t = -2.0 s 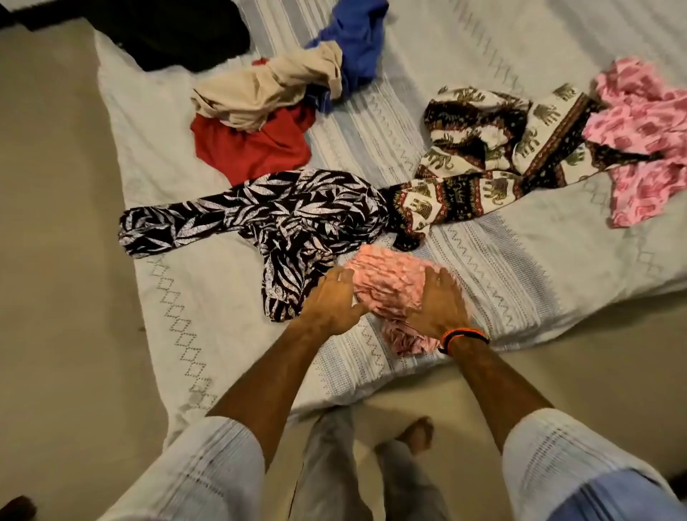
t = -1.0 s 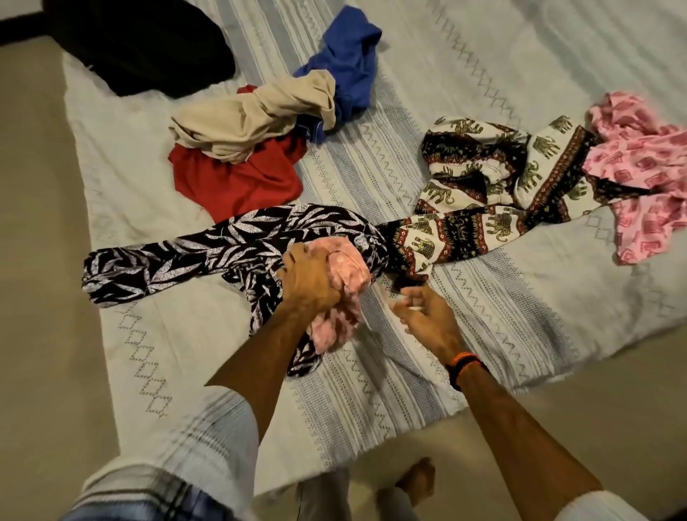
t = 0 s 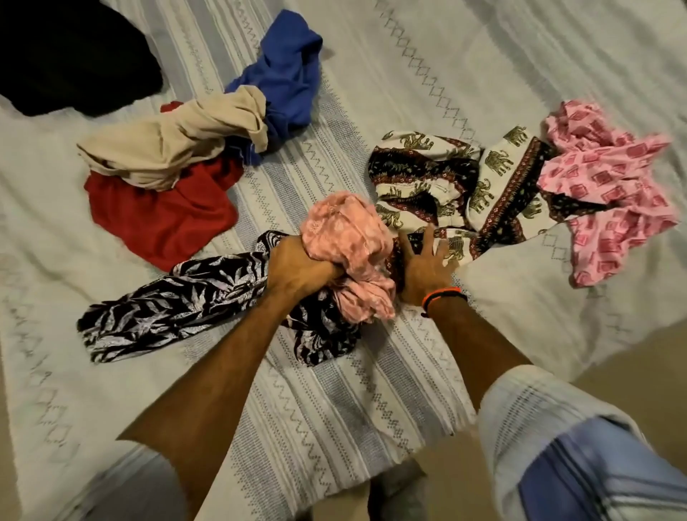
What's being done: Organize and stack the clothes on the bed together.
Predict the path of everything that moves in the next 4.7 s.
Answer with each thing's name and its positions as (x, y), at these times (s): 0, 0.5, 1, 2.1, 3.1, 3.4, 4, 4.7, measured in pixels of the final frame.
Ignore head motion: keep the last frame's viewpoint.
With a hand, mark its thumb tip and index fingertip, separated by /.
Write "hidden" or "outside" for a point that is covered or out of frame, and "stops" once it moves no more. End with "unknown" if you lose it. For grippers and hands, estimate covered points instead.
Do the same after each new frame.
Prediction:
peach patterned garment: (350, 249) (394, 260) (468, 250) (503, 212) (262, 295) (43, 358) outside outside
black and white leaf-print pants: (223, 292) (296, 261) (370, 232) (416, 215) (191, 433) outside outside outside
elephant-print pants: (464, 191) (472, 184) (481, 175) (460, 155) (95, 130) outside outside outside
pink square-print garment: (606, 188) (606, 188) (606, 188) (613, 171) (303, 276) outside outside outside
left hand: (338, 267)/(325, 260) (427, 255)/(397, 235) (493, 221)/(481, 209) (539, 185)/(525, 168) (137, 447)/(107, 370) outside unknown
right hand: (398, 287)/(403, 229) (433, 218)/(438, 211) (561, 168)/(557, 142) (563, 169)/(562, 164) (203, 362)/(206, 364) unknown

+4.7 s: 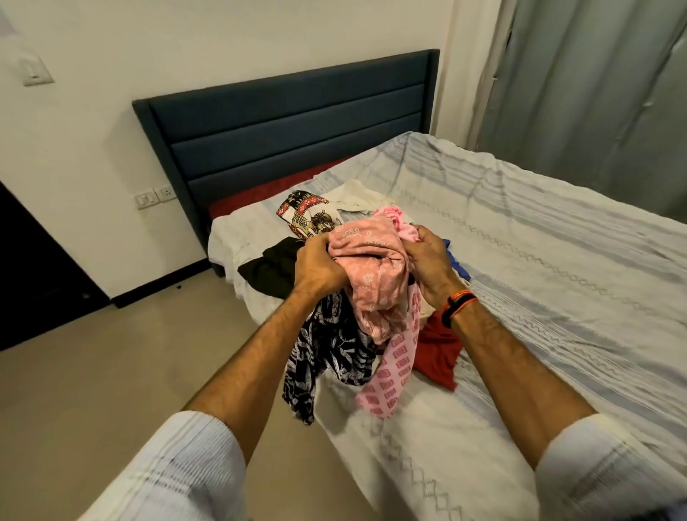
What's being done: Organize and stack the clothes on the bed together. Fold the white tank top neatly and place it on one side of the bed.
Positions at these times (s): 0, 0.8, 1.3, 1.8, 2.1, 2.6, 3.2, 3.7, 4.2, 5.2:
peach patterned garment: (372, 269) (326, 177) (316, 273) (318, 269) (318, 269) (318, 269) (318, 269) (318, 269) (318, 269) hidden
black and white leaf-print pants: (327, 344) (305, 250) (279, 273) (268, 273) stops
elephant-print pants: (307, 215) (294, 150) (309, 242) stops
pink square-print garment: (398, 344) (349, 213) (344, 250) (351, 254) stops
beige garment: (409, 288) (409, 288) (409, 288) (409, 288) (425, 295) (416, 288) (400, 277) (392, 315) (382, 319) (330, 306)
blue garment: (456, 263) (456, 263) (456, 263) (456, 263) (456, 263) (456, 263) (437, 269) (411, 272) (402, 271) (340, 251)
red garment: (438, 352) (438, 352) (438, 352) (438, 352) (438, 352) (438, 352) (438, 352) (438, 352) (408, 341) (390, 313)
left hand: (362, 261)/(349, 244) (314, 158)/(309, 150) (316, 237)/(315, 230) (390, 271)/(390, 264) (411, 301)/(412, 295) (410, 274)/(414, 258) (401, 244)/(394, 231) (408, 267)/(405, 264) (394, 262)/(390, 263) (338, 215)/(337, 210)
right hand: (391, 231)/(388, 234) (328, 142)/(332, 139) (335, 239)/(343, 235) (401, 281)/(406, 276) (420, 299)/(430, 301) (407, 270)/(406, 273) (438, 277)/(455, 277) (423, 270)/(425, 271) (412, 292)/(411, 296) (359, 218)/(362, 216)

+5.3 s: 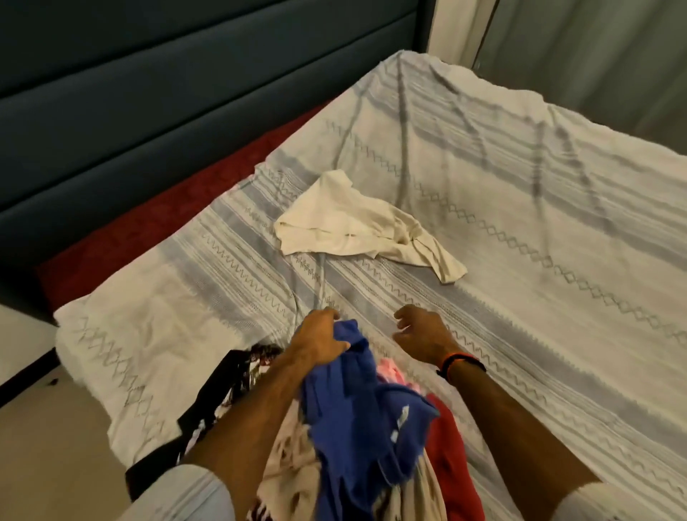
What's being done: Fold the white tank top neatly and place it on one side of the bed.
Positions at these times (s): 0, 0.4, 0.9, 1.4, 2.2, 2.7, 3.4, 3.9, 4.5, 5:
blue garment: (360, 419) (351, 394) stops
white printed tank top: (360, 223) (360, 223) (345, 230) (329, 290) outside outside outside hidden hidden hidden
left hand: (345, 343)/(335, 316) (318, 305)/(313, 288) (322, 298)/(316, 276) (327, 294)/(320, 262) outside/(432, 487) unknown
right hand: (396, 336)/(396, 317) (352, 275)/(344, 261) (345, 252)/(343, 257) (302, 284)/(311, 285) outside unknown

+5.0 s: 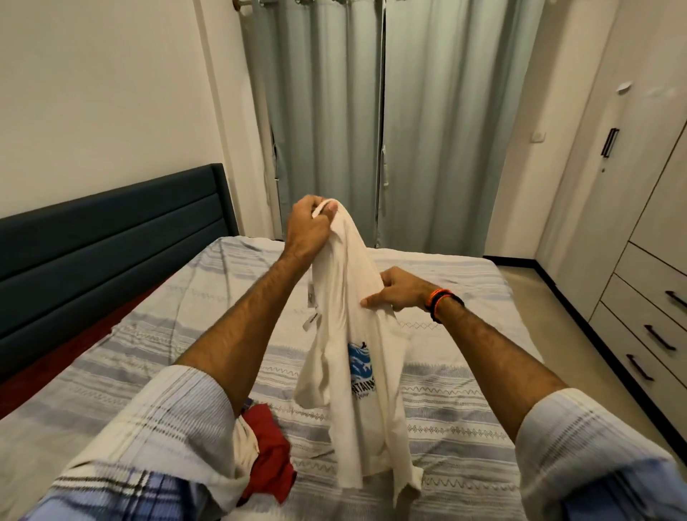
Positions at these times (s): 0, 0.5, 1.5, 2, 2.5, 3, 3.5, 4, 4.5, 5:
white printed tank top: (356, 349) (352, 378) (357, 373) (341, 373) (354, 373) (354, 375) (351, 372) (345, 362) (347, 367) (342, 371)
left hand: (330, 201)/(328, 207) (365, 285)/(357, 248) (358, 281)/(349, 264) (347, 247)/(340, 250) (356, 295)/(345, 270) (336, 257)/(329, 258) (346, 279)/(344, 273) (318, 273)/(317, 275) (330, 270)/(328, 270) (357, 280)/(349, 280)
right hand: (363, 302)/(369, 302) (344, 262)/(350, 270) (342, 259)/(347, 272) (375, 306)/(373, 303) (344, 269)/(344, 273) (360, 295)/(370, 300) (346, 276)/(350, 273) (375, 273)/(373, 274) (359, 305)/(373, 298) (340, 271)/(349, 254)

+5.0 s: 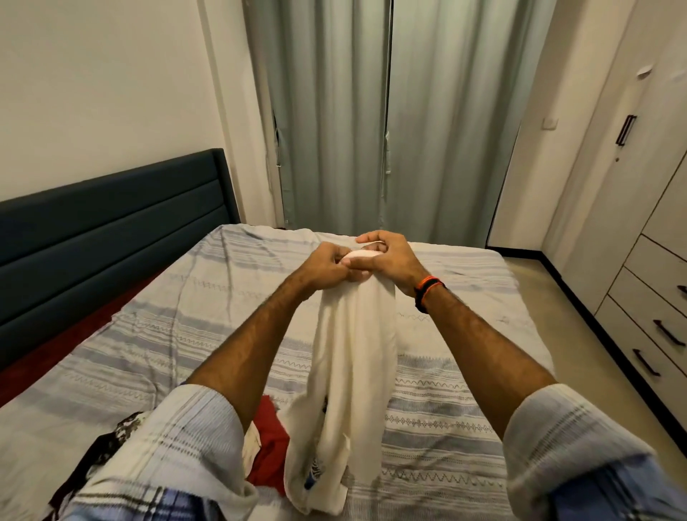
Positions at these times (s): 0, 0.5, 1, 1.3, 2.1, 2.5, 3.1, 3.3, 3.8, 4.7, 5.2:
white printed tank top: (348, 371) (335, 365) (337, 360) (342, 375) (331, 370) (330, 364) (330, 361) (330, 364) (326, 382) (322, 392) (319, 393)
left hand: (365, 274)/(356, 274) (346, 246)/(338, 246) (269, 212)/(264, 215) (349, 273)/(338, 256) (345, 281)/(336, 252) (310, 260)/(302, 257) (288, 254)/(278, 252) (301, 263)/(273, 257) (316, 266)/(305, 274) (322, 291)/(314, 281) (316, 288)/(310, 281)
right hand: (346, 265)/(356, 246) (342, 250)/(344, 260) (358, 292)/(372, 304) (341, 264)/(355, 280) (330, 267)/(348, 276) (355, 306)/(369, 300) (368, 259)/(365, 256) (364, 260)/(367, 259) (341, 273)/(353, 270) (334, 283)/(331, 273) (321, 291)/(323, 275)

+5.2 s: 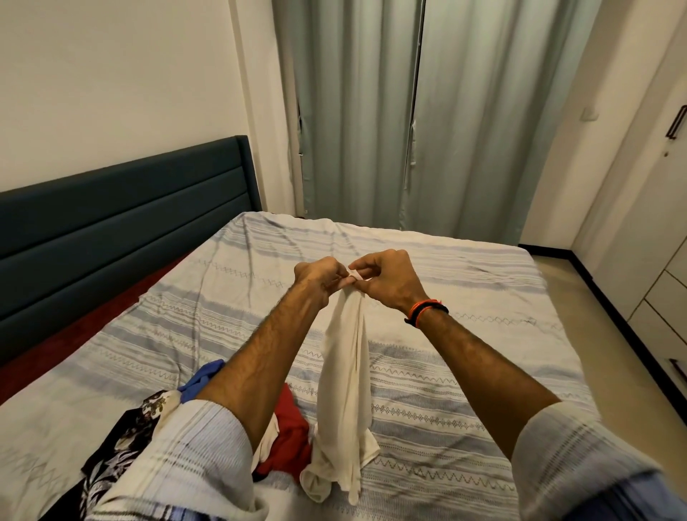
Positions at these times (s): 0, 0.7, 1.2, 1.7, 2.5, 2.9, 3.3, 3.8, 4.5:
white printed tank top: (343, 387) (349, 368) (350, 361) (368, 354) (377, 339) (367, 328) (377, 307) (393, 288) (428, 290)
left hand: (343, 280)/(336, 272) (367, 264)/(352, 267) (354, 285)/(343, 269) (331, 312)/(319, 306) (293, 238)/(285, 244) (306, 203)/(293, 210) (318, 165)/(310, 167) (338, 149)/(330, 150) (365, 157)/(354, 153)
right hand: (348, 283)/(351, 267) (375, 248)/(369, 243) (367, 236)/(365, 239) (395, 213)/(388, 214) (446, 214)/(444, 223) (464, 211)/(462, 221) (483, 176)/(476, 184) (501, 173)/(502, 173) (548, 154)/(541, 167)

